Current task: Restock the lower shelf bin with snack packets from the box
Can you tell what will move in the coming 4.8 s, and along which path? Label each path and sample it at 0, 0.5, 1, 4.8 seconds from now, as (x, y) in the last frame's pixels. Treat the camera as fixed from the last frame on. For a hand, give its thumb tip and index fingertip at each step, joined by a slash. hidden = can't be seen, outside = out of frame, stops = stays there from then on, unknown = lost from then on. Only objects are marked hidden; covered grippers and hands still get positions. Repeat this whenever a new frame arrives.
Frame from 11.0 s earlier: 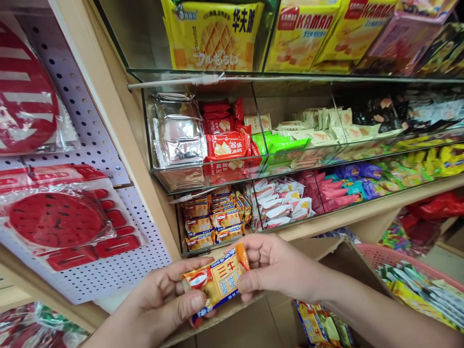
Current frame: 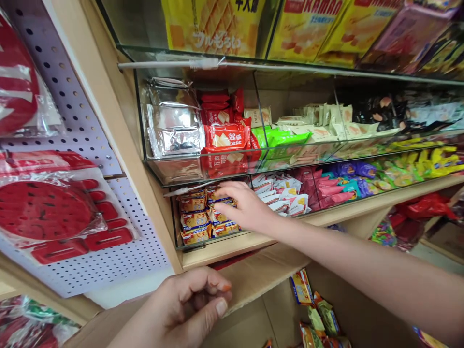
left hand: (243, 292)/(236, 273) (231, 309)/(231, 305) (207, 267)/(222, 260) unknown
right hand: (218, 206)/(216, 199) outside/(242, 344) outside/(244, 315) (229, 198)/(225, 192)

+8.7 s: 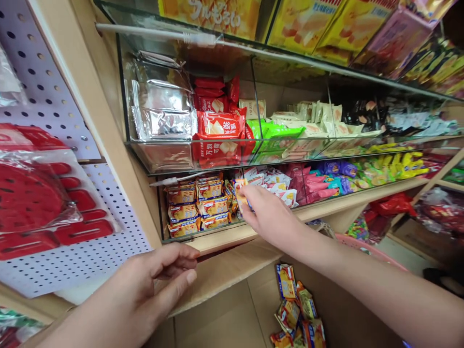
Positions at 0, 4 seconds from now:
right hand: (247, 203)/(238, 200) (245, 226)/(252, 201)

